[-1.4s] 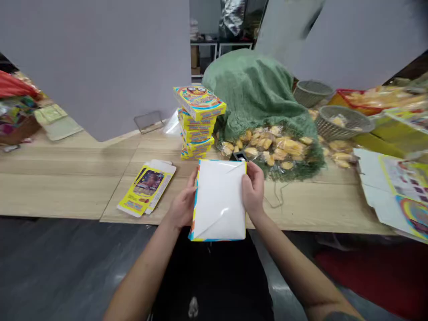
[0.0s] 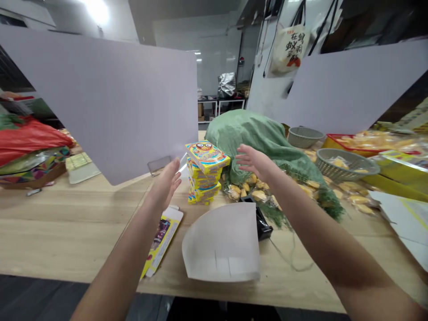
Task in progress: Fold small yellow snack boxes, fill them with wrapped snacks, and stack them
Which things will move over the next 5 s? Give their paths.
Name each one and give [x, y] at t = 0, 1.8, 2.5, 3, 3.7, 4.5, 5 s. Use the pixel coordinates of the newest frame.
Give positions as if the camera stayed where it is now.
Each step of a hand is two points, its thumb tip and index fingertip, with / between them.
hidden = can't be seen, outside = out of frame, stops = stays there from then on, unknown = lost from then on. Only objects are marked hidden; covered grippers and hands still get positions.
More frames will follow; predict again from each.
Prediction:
bunch of five yellow snack boxes: [207, 163] [212, 226] [204, 231] [187, 230] [187, 230] [199, 225] [198, 228]
bunch of three yellow snack boxes: [205, 184] [205, 184] [205, 184] [203, 178] [237, 178] [225, 209] [215, 200]
left hand: [176, 160]/[180, 161] [186, 215]/[198, 209] [211, 225]/[199, 203] [187, 167]/[193, 178] [235, 210]/[213, 153] [206, 223]/[203, 203] [194, 199]/[196, 189]
right hand: [241, 146]/[236, 154] [229, 208]/[218, 206] [226, 227]/[221, 216] [214, 169]/[214, 172] [245, 208]/[247, 146] [231, 226]/[222, 190] [220, 217]/[209, 186]

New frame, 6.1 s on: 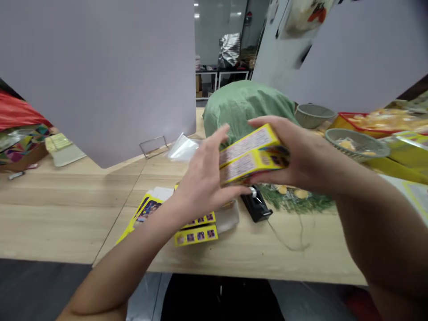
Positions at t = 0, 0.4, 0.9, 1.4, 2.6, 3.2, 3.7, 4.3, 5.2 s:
printed cardboard display tray with white inside: [223, 217] [223, 217] [223, 217] [223, 217] [223, 217] [223, 217] [210, 223] [216, 196] [225, 199]
bunch of five yellow snack boxes: [196, 224] [190, 198] [190, 200] [189, 199] [191, 195] [191, 197] [194, 204] [188, 221] [195, 224]
bunch of two yellow snack boxes: [253, 155] [242, 205] [237, 212] [238, 210] [223, 207] [224, 206] [229, 203] [230, 234] [238, 223]
left hand: [253, 197]/[230, 132] [205, 231]/[201, 200] [204, 233]/[203, 202] [198, 229]/[201, 202] [218, 235]/[203, 191] [213, 221]/[202, 184] [192, 183]/[192, 184] [207, 271]/[214, 272] [188, 161]/[185, 161]
right hand: [253, 180]/[251, 119] [260, 214]/[261, 179] [247, 222]/[242, 180] [250, 223]/[249, 191] [211, 221]/[207, 185] [205, 195]/[204, 176] [245, 219]/[225, 224] [184, 229]/[191, 199] [209, 222]/[199, 208]

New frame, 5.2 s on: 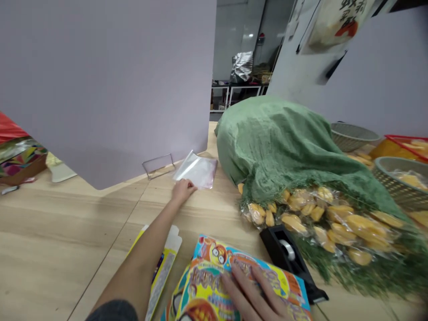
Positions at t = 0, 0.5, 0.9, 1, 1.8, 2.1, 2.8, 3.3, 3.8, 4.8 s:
bunch of five yellow snack boxes: [204, 300] [209, 289] stops
bunch of two yellow snack boxes: [271, 306] [275, 317] stops
clear plastic bag: [197, 170] [192, 168] [119, 127] [100, 117] hidden hidden hidden hidden hidden hidden
left hand: [197, 187]/[193, 187] [181, 160]/[179, 164] [98, 86]/[102, 89] [72, 70]/[78, 74] unknown
right hand: outside/[215, 297] [198, 194]/[193, 186] unknown

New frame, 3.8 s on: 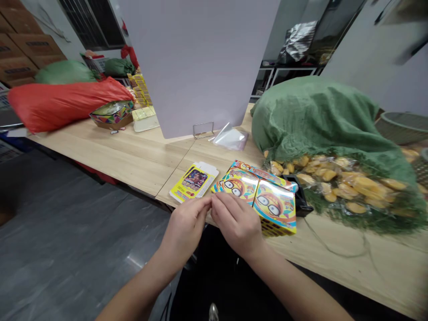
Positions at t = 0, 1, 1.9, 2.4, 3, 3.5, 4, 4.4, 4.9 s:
clear plastic bag: [207, 236] [195, 238] [196, 237] [187, 240] [129, 261] [164, 232] [250, 222] [260, 198] [258, 196]
left hand: [208, 205]/[217, 199] [195, 211]/[203, 206] [195, 210]/[204, 202] [183, 207]/[186, 205] [45, 222]/[49, 226] [211, 239]/[214, 216] [239, 179]/[231, 172] [247, 160]/[240, 160] [245, 156]/[238, 154]
right hand: [214, 206]/[210, 201] [202, 203]/[197, 205] [204, 204]/[201, 212] [198, 196]/[199, 199] [169, 266]/[166, 248] [219, 203]/[211, 205] [295, 204]/[290, 191] [305, 183]/[300, 178] [297, 177]/[295, 177]

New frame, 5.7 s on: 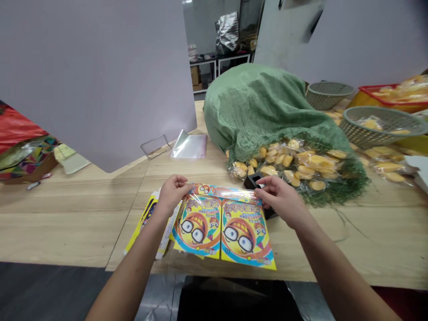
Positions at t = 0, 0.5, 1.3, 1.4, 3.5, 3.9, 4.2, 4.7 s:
printed cardboard display tray with white inside: [224, 193] [224, 193] [223, 192] [223, 193] [212, 223] [210, 228] [210, 228] [227, 247]
bunch of five yellow snack boxes: [199, 226] [199, 226] [198, 225] [198, 226] [193, 197] [192, 199] [192, 199] hidden
bunch of two yellow snack boxes: [245, 234] [245, 234] [246, 233] [246, 233] [230, 204] [230, 208] [230, 208] hidden
clear plastic bag: [221, 218] [222, 219] [220, 220] [220, 220] [211, 221] [210, 221] [210, 221] [227, 243]
left hand: [195, 185]/[187, 182] [195, 186]/[189, 182] [193, 186]/[190, 176] [194, 186]/[191, 177] [189, 194]/[189, 185] [181, 216]/[186, 193] [187, 240]/[189, 219] [194, 241]/[188, 210]
right hand: [254, 190]/[257, 185] [256, 190]/[258, 186] [256, 193]/[254, 188] [256, 193]/[253, 189] [256, 192]/[254, 171] [241, 241]/[229, 214] [252, 233]/[253, 210] [248, 227]/[261, 184]

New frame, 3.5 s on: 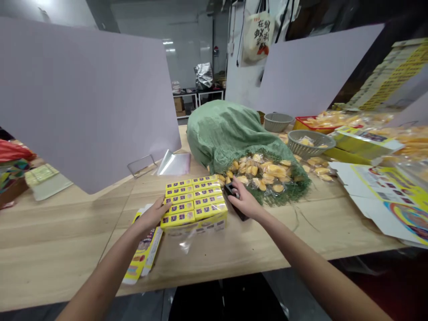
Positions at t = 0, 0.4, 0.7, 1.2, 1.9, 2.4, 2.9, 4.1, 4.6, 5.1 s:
printed cardboard display tray with white inside: [196, 225] [194, 227] [194, 227] [206, 235] [206, 251] [206, 251] [206, 251] [206, 251] [205, 254] [191, 229]
clear plastic bag: [195, 223] [194, 221] [194, 221] [206, 232] [194, 233] [192, 241] [191, 242] [194, 240] [197, 250] [188, 238]
left hand: [175, 199]/[175, 194] [169, 217]/[172, 198] [174, 245]/[176, 224] [180, 235]/[175, 212] [160, 204]/[160, 206] [158, 215]/[161, 208] [158, 215]/[160, 212] [155, 220]/[158, 218] [162, 244]/[166, 241] [196, 274]/[204, 263]
right hand: [227, 192]/[225, 177] [219, 233]/[208, 211] [228, 228]/[226, 206] [222, 219]/[230, 186] [190, 190]/[187, 191] [159, 207]/[162, 209] [157, 210]/[161, 212] [219, 155]/[218, 160] [278, 288]/[280, 261] [204, 214]/[207, 218]

